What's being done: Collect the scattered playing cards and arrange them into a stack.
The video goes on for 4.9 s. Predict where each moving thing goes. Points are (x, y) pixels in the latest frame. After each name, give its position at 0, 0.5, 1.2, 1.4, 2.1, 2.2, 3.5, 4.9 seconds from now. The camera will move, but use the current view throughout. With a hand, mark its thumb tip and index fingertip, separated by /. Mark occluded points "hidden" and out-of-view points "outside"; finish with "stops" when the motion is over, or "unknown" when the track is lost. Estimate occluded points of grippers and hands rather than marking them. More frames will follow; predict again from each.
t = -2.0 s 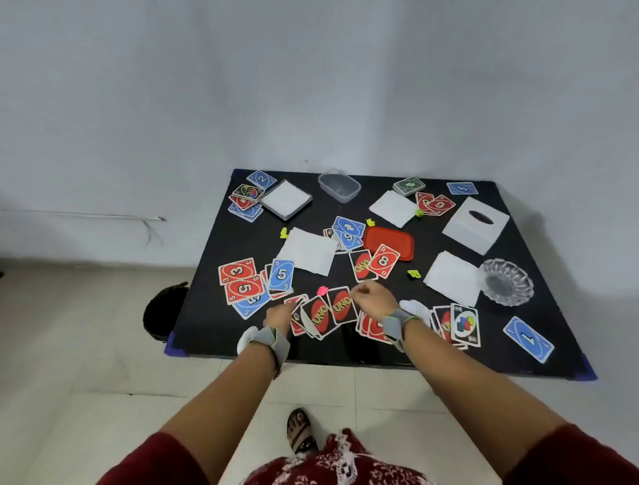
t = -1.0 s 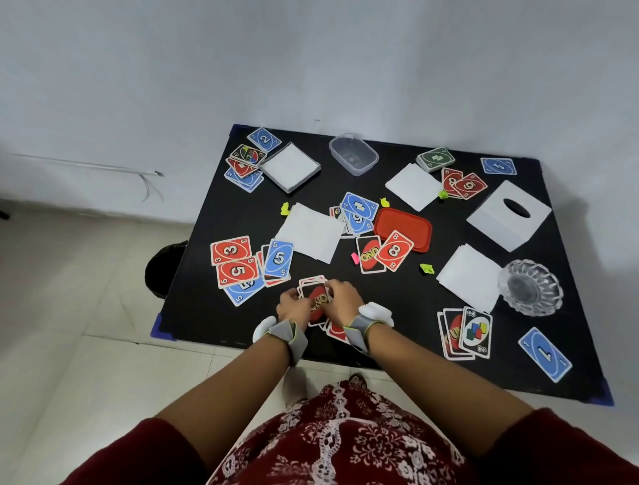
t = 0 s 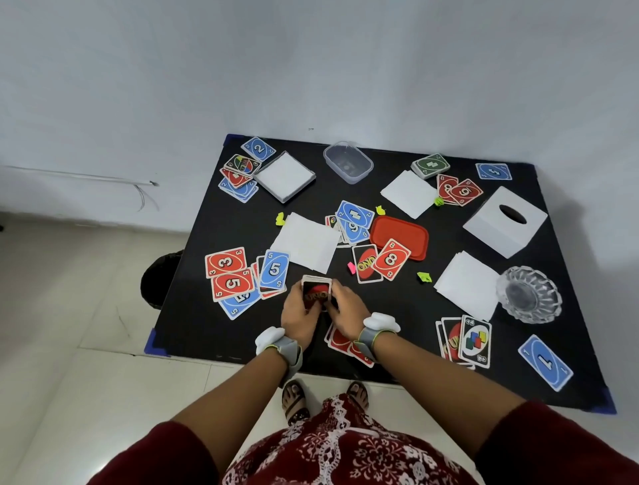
stack of UNO cards: (316, 293) (305, 293) (300, 295) (305, 297) (303, 273) (282, 279) (233, 270) (185, 274)
red cards with a 7: (347, 345) (347, 345) (361, 306) (364, 304) hidden hidden hidden hidden
cards topped by a blue 5: (273, 272) (273, 272) (273, 272) (273, 272) (273, 272) (273, 272) (248, 258) hidden
cards with red 3 and red 5: (231, 281) (231, 281) (231, 281) (231, 281) (231, 281) (231, 281) (231, 281) (259, 305)
left hand: (316, 304)/(310, 281) (304, 290)/(301, 285) (302, 291)/(303, 285) (306, 290)/(311, 278) (317, 276)/(319, 264) (295, 273)/(296, 265) (243, 256)/(252, 256) (195, 260)/(196, 255)
right hand: (326, 301)/(325, 287) (360, 326)/(331, 293) (373, 309)/(358, 287) (377, 312)/(359, 285) (325, 251)/(314, 269) (307, 256)/(298, 272) (255, 270)/(257, 251) (258, 312)/(243, 275)

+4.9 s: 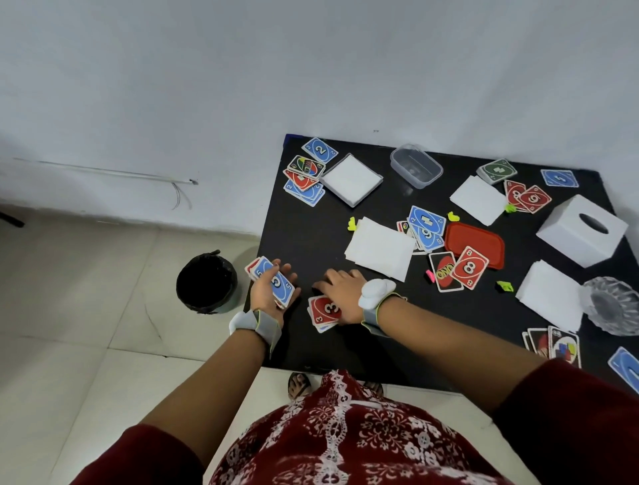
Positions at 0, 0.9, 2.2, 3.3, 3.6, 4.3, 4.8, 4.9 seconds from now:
stack of UNO cards: (273, 282) (294, 272) (398, 250) (400, 261) (405, 259) (390, 241) (371, 248) (374, 247)
cards with red 3 and red 5: (324, 312) (350, 279) hidden hidden hidden hidden hidden hidden
cards topped by a red 8: (460, 269) (460, 269) (454, 266) (442, 296) (442, 291) hidden hidden hidden
cards topped by a blue draw-two: (424, 229) (424, 229) (424, 229) (424, 229) (424, 229) (424, 229) (418, 227) (407, 233)
left hand: (281, 268)/(283, 262) (303, 258)/(307, 255) (415, 247)/(415, 242) (416, 256)/(414, 252) (420, 255)/(419, 250) (395, 230)/(404, 229) (379, 240)/(384, 237) (382, 239)/(385, 236)
right hand: (340, 321)/(320, 283) (364, 292)/(354, 262) (449, 276)/(466, 260) (451, 309)/(458, 290) (453, 300)/(458, 283) (430, 246)/(423, 233) (422, 235)/(423, 222) (414, 245)/(415, 234)

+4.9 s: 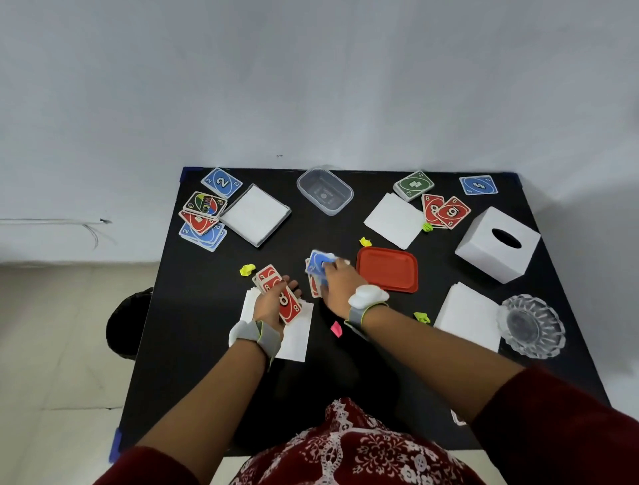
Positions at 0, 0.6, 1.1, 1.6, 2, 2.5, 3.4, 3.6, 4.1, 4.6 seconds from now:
stack of UNO cards: (278, 294) (293, 291) (293, 285) (291, 288) (288, 290) (288, 298) (312, 281) (335, 289) (383, 308) (458, 349)
cards topped by a blue draw-two: (319, 269) (323, 287) (318, 281) (321, 269) (330, 272) hidden hidden hidden hidden hidden
left hand: (286, 285)/(291, 279) (301, 285)/(305, 280) (301, 279)/(308, 278) (299, 281)/(306, 276) (304, 276)/(304, 275) (293, 281)/(303, 281) (326, 280)/(333, 273) (358, 300)/(346, 269) (411, 334)/(400, 302) (483, 351)/(479, 328)
right hand: (322, 285)/(326, 269) (332, 287)/(353, 280) (329, 282)/(330, 277) (333, 274)/(335, 263) (347, 286)/(343, 261) (343, 290)/(307, 253) (328, 278)/(319, 289) (364, 287)/(331, 296) (407, 318)/(386, 323) (460, 362)/(460, 358)

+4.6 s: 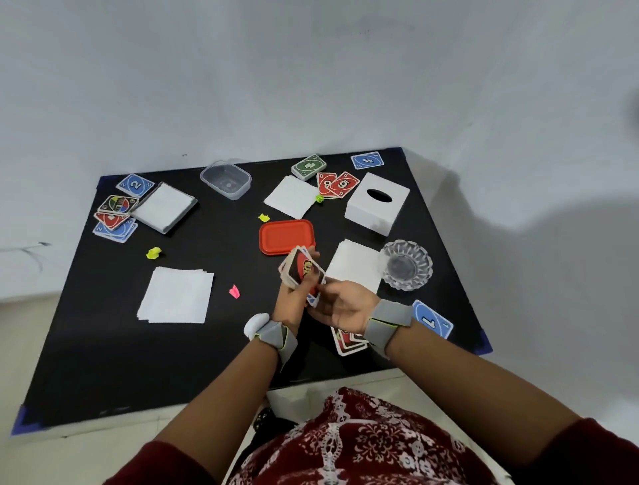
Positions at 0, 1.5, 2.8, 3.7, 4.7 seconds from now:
stack of UNO cards: (303, 273) (310, 336) (316, 312) (309, 319) (323, 303)
cards topped by a wild draw-four: (349, 341) (331, 320) hidden hidden hidden
blue 1 card: (432, 320) (432, 320) (432, 320) (432, 320) (333, 293)
left hand: (321, 271)/(321, 255) (318, 326)/(325, 330) (323, 301)/(330, 291) (327, 303)/(338, 305) (328, 289)/(341, 289)
right hand: (317, 289)/(312, 283) (342, 347)/(332, 292) (349, 311)/(362, 300) (334, 320)/(337, 321) (328, 305)/(339, 293)

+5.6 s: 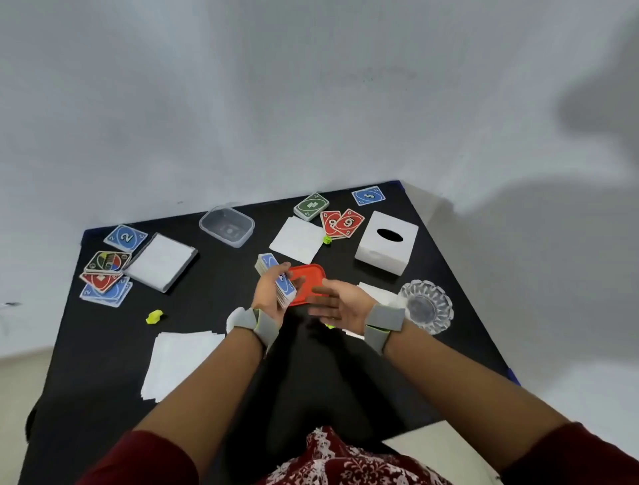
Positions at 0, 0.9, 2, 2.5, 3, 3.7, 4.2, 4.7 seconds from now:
stack of UNO cards: (277, 279) (296, 242) (302, 239) (292, 248) (268, 258) (91, 316) (72, 328) (76, 313)
red cards with a 9: (341, 223) (348, 225) (309, 239) (297, 246) hidden hidden hidden hidden
blue reverse card: (368, 195) (368, 195) (344, 217) (341, 209) (275, 237) hidden hidden hidden
wild and red cards: (105, 268) (105, 268) (105, 268) (105, 268) (105, 268) (105, 268) (94, 266) (90, 311)
blue cards with a 7: (106, 293) (106, 293) (106, 293) (106, 293) (106, 293) (106, 293) (96, 283) (88, 276)
square tray with napkins: (161, 262) (161, 262) (161, 262) (161, 262) (161, 262) (129, 258) (95, 245) (95, 245)
left hand: (289, 269)/(290, 267) (303, 229)/(305, 228) (305, 227)/(307, 221) (297, 237)/(296, 231) (275, 244)/(280, 240) (97, 301)/(97, 298) (81, 313)/(77, 311) (73, 298)/(81, 291)
right hand: (319, 282)/(308, 292) (356, 216)/(342, 209) (350, 216)/(348, 206) (349, 210)/(344, 202) (279, 245)/(275, 227) (133, 262)/(134, 259) (96, 279)/(103, 262) (91, 292)/(94, 276)

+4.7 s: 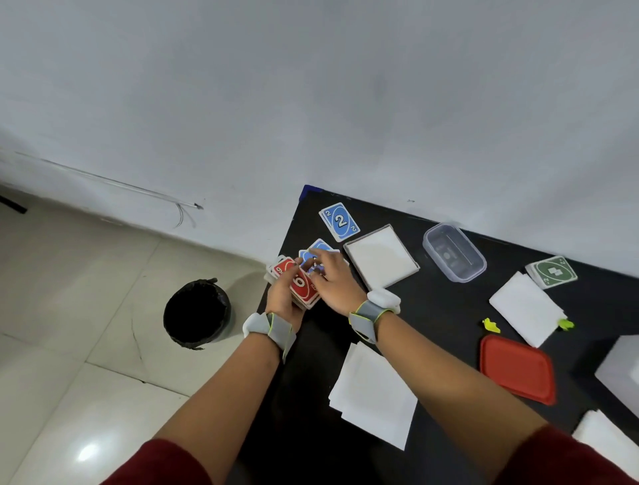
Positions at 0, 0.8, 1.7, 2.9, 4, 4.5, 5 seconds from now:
stack of UNO cards: (295, 282) (288, 292) (288, 294) (291, 282) (458, 370) (500, 418) (493, 412)
blue cards with a 7: (318, 251) (319, 271) (334, 264) (300, 287) hidden hidden hidden
cards topped by a blue 2: (339, 221) (339, 221) (339, 221) (326, 259) (451, 365) hidden hidden
left hand: (298, 267)/(303, 261) (295, 275)/(295, 273) (300, 276)/(297, 273) (299, 264)/(296, 263) (457, 386)/(443, 360) (482, 425)/(477, 385) (467, 409)/(466, 370)
right hand: (317, 271)/(319, 251) (321, 287)/(344, 256) (345, 271)/(344, 255) (327, 276)/(343, 256) (480, 392)/(484, 364) (516, 441)/(517, 410) (505, 428)/(508, 408)

